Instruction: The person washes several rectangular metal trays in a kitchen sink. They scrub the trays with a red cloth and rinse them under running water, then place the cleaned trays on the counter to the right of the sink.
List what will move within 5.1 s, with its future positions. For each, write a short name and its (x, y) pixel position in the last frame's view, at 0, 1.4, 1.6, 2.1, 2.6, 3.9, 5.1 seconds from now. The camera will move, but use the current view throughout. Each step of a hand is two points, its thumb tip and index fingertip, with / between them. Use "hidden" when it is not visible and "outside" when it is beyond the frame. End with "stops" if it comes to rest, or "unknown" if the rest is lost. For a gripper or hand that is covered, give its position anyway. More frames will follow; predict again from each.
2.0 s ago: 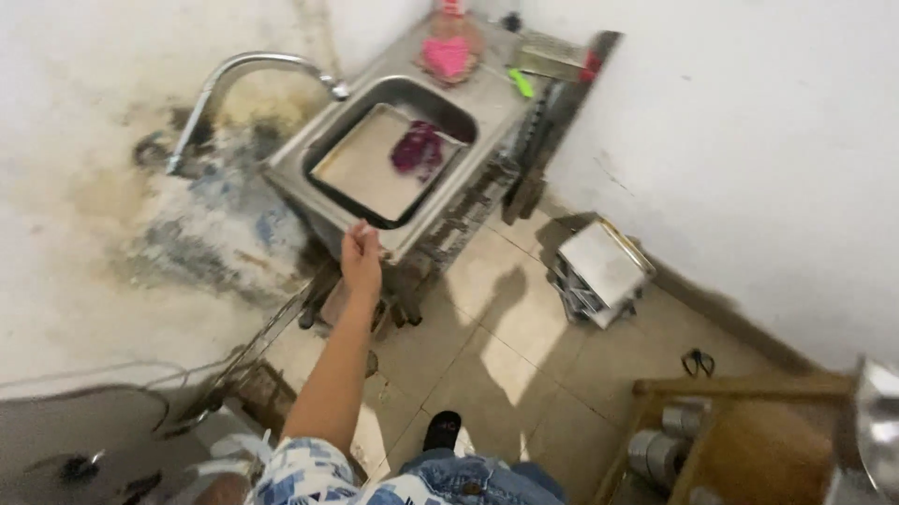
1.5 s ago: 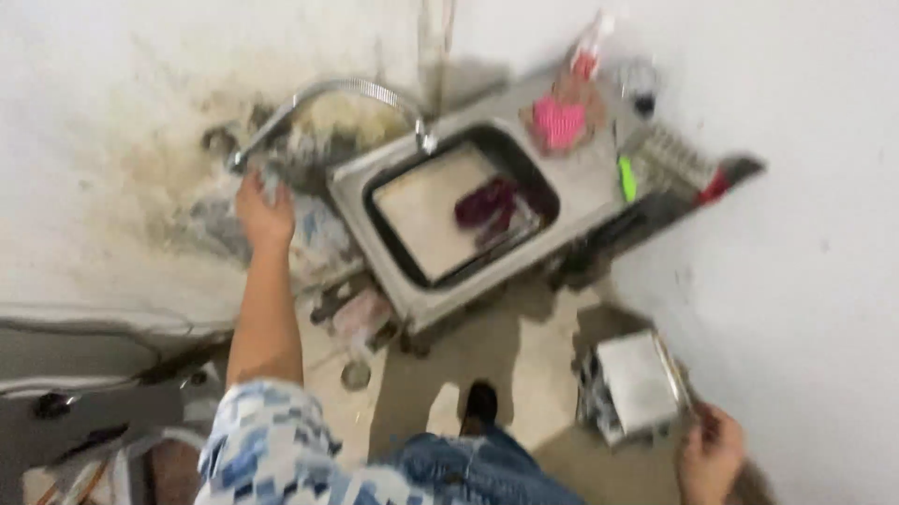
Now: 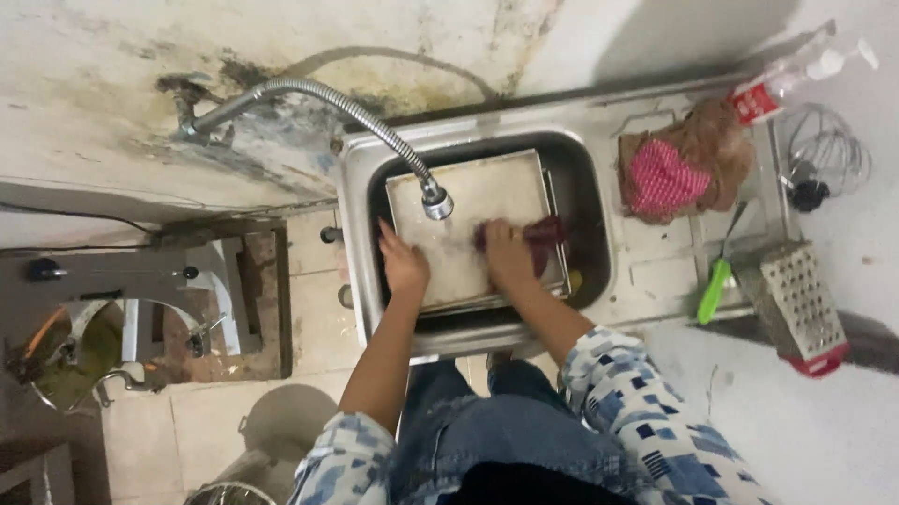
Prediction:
rectangular metal tray: (471, 231) (431, 249) (437, 263) (470, 278) (470, 267) (478, 259) (424, 284)
dark red cloth: (527, 236) (620, 241) (563, 235) (486, 228) (516, 204) (528, 181) (522, 264)
left hand: (414, 252)/(387, 231) (388, 277)/(353, 246) (401, 291)/(355, 247) (434, 328)/(390, 272) (429, 333)/(397, 280) (435, 324)/(414, 272) (489, 335)/(458, 298)
right hand: (492, 248)/(490, 223) (657, 229)/(638, 229) (579, 223)/(567, 204) (416, 213)/(423, 194) (450, 195)/(461, 191) (517, 188)/(535, 183) (510, 242)/(513, 242)

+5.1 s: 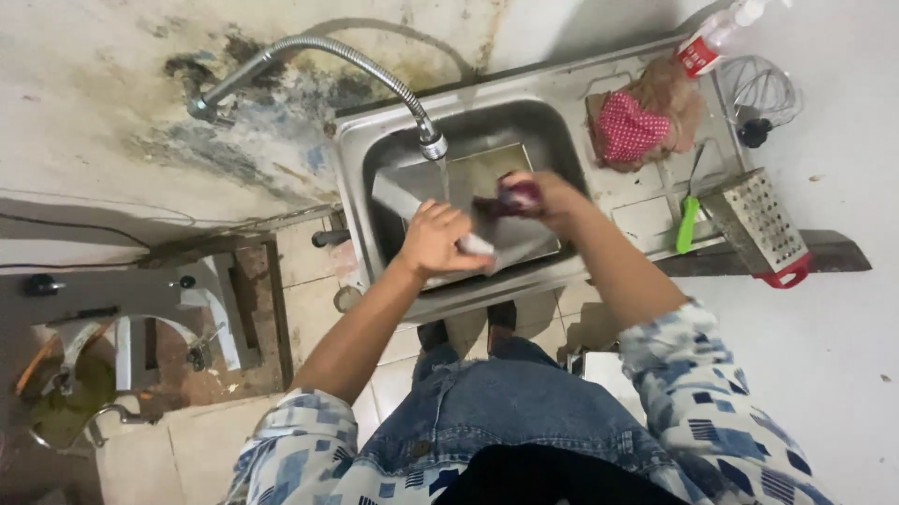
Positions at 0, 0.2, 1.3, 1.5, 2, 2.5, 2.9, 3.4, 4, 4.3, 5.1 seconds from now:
rectangular metal tray: (428, 224) (496, 191) (473, 141) (471, 153) (501, 163) (508, 197) (513, 190) (498, 193) (461, 177) (482, 170) (487, 161)
dark red cloth: (515, 199) (619, 146) (439, 165) (453, 137) (508, 189) (549, 227) hidden hidden hidden hidden hidden
left hand: (494, 262)/(462, 234) (492, 193)/(472, 198) (417, 129)/(405, 116) (418, 146)/(412, 154) (479, 188)/(474, 190) (536, 233)/(542, 205) (531, 157)/(538, 153) (502, 118)/(520, 110) (489, 186)/(492, 182) (471, 223)/(469, 195) (494, 246)/(488, 221)
right hand: (503, 180)/(505, 184) (595, 139)/(583, 137) (425, 172)/(435, 164) (443, 149)/(454, 128) (514, 170)/(514, 168) (525, 194)/(541, 195) (480, 214)/(516, 196) (549, 230)/(559, 213) (529, 196)/(536, 175) (541, 185)/(554, 169) (539, 190)/(553, 170)

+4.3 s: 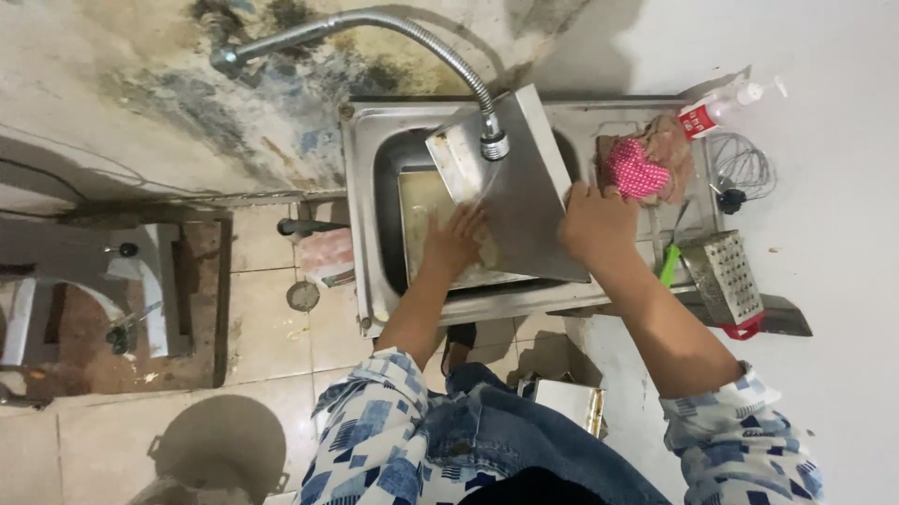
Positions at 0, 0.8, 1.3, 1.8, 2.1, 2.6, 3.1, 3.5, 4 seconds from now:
rectangular metal tray: (513, 189) (517, 181) (504, 187) (495, 196) (461, 203) (445, 201) (453, 203) (456, 200) (483, 205)
dark red cloth: hidden hidden hidden (520, 202) (478, 209) (459, 163) (483, 222) (478, 224) hidden
left hand: (478, 239)/(480, 210) (497, 265)/(493, 240) (436, 203)/(411, 197) (453, 232)/(434, 204) (429, 243)/(402, 197) (409, 253)/(389, 205) (414, 250)/(408, 208) (415, 255)/(411, 211) (420, 253)/(424, 212)
right hand: (570, 214)/(582, 202) (564, 219)/(577, 203) (563, 224)/(557, 211) (528, 180)/(518, 182) (445, 225)/(463, 200) (453, 170)/(470, 161) (479, 209)/(482, 202) (469, 228)/(484, 203) (474, 265)/(494, 251)

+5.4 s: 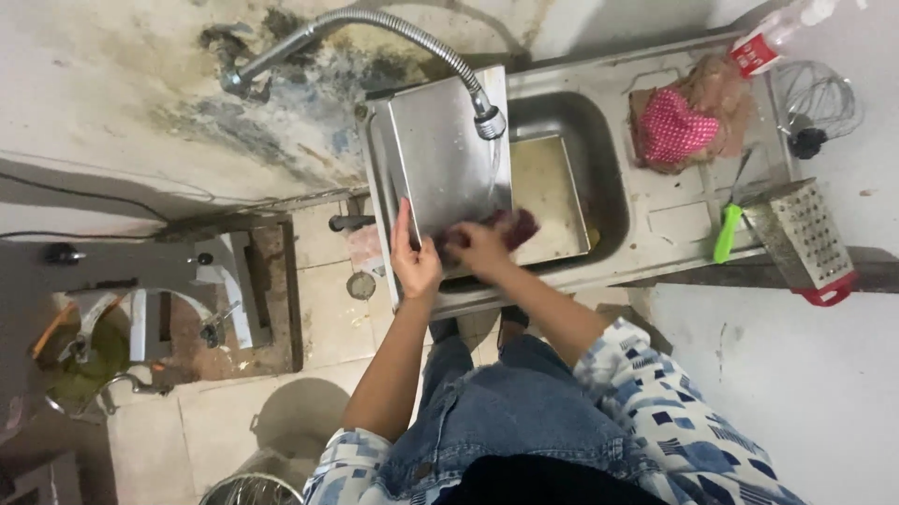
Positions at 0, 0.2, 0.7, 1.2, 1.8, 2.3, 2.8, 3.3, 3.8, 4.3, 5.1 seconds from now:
rectangular metal tray: (449, 166) (490, 176) (509, 173) (498, 181) (556, 160) (506, 173) (477, 185) (478, 160) (663, 88) (721, 128) (711, 167)
rectangular metal tray: (541, 201) (541, 201) (541, 201) (541, 201) (541, 201) (541, 201) (541, 201) (541, 201) (541, 201) (541, 201) (512, 205)
dark red cloth: (503, 231) (461, 212) (507, 190) (516, 181) hidden hidden (516, 172) (547, 214) (593, 202) (574, 195) (455, 160)
left hand: (422, 229)/(402, 194) (451, 223)/(425, 192) (458, 237)/(443, 204) (461, 237)/(445, 191) (525, 178)/(528, 180) (449, 178)/(448, 200) (424, 200)/(432, 196) (436, 197)/(444, 210) (651, 188)/(631, 187) (658, 193)/(673, 186) (438, 222)/(435, 215)
right hand: (442, 244)/(445, 232) (444, 196)/(446, 191) (474, 161)/(484, 142) (506, 163)/(514, 168) (591, 171)/(576, 174) (592, 156)/(601, 162) (453, 134)/(463, 103) (532, 184)/(528, 185) (583, 186)/(587, 192) (577, 200)/(584, 193) (444, 202)/(439, 175)

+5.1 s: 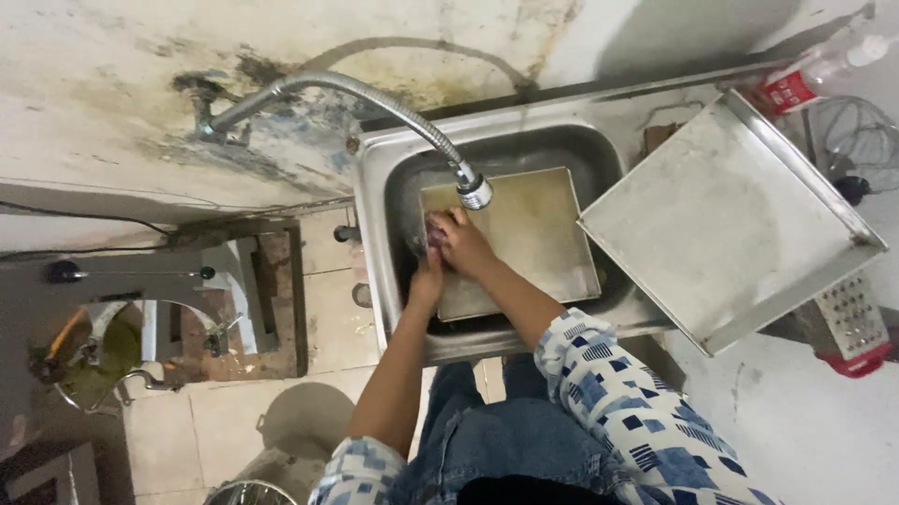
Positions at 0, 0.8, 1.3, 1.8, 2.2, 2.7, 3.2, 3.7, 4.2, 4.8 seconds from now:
rectangular metal tray: (730, 222) (853, 242) outside (860, 317) (860, 317) outside (887, 257) (887, 257) (768, 304) (807, 253)
rectangular metal tray: (513, 243) (509, 259) (506, 258) (515, 262) (511, 264) (533, 258) (543, 259) (535, 253) (526, 254) (540, 270)
dark red cloth: (437, 231) (566, 235) (566, 235) (488, 202) (511, 200) stops
left hand: (436, 257)/(434, 247) (434, 254)/(413, 252) (447, 253)/(423, 241) (454, 285)/(418, 235) (446, 284)/(421, 243) (454, 284)/(426, 244) (461, 288)/(434, 249) (460, 278)/(432, 248) (437, 283)/(429, 276) (460, 293)/(439, 270)
right hand: (440, 241)/(435, 213) (728, 253)/(728, 245) (722, 244)/(739, 217) (472, 209)/(483, 199) (506, 228)/(547, 186) (705, 276)/(713, 237) outside/(877, 389) (700, 272)/(715, 256) (659, 244)/(749, 265) (659, 228)/(704, 198)

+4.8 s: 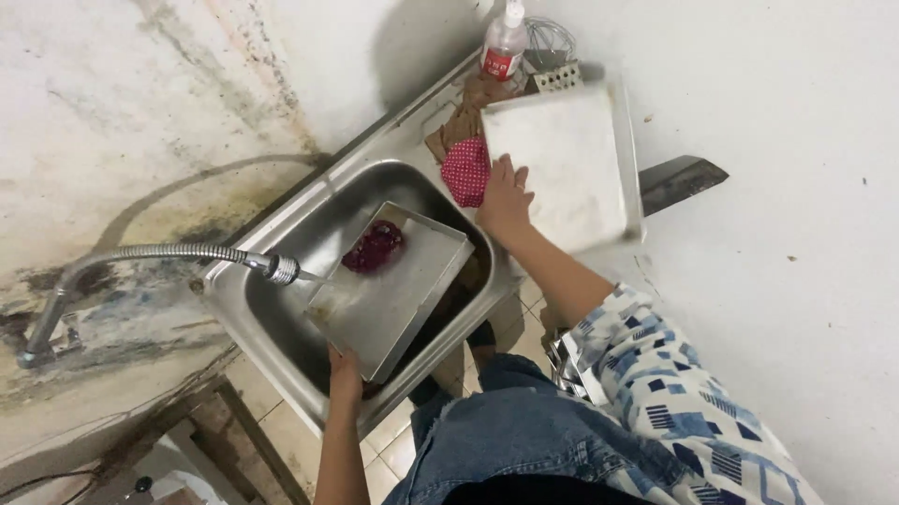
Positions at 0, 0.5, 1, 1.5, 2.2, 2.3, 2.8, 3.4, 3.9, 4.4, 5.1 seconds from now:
rectangular metal tray: (562, 166) (562, 102) (559, 155) (543, 80) (543, 138) (544, 144) (554, 154) (563, 90) (552, 92) (542, 103) (528, 125)
rectangular metal tray: (389, 290) (390, 291) (388, 290) (393, 290) (392, 289) (393, 290) (389, 292) (386, 290) (385, 289) (389, 280) (404, 278)
dark red cloth: (374, 248) (374, 248) (374, 248) (374, 248) (374, 248) (374, 248) (374, 248) (374, 248) (374, 248) (374, 248) (325, 318)
left hand: (355, 346)/(335, 338) (358, 349)/(334, 339) (361, 348)/(336, 336) (360, 351)/(336, 340) (359, 343)/(335, 340) (360, 346)/(336, 340) (356, 348)/(330, 336) (347, 356)/(325, 338) (345, 346)/(331, 341) (344, 354)/(352, 354) (338, 323)/(338, 322)
right hand: (484, 202)/(499, 164) (488, 165)/(491, 135) (481, 198)/(483, 168) (500, 173)/(497, 149) (466, 192)/(474, 160) (464, 195)/(472, 161) (499, 204)/(499, 173) (631, 36)/(624, 35) (592, 45)/(613, 23) (570, 72)/(575, 44) (328, 306)/(323, 300)

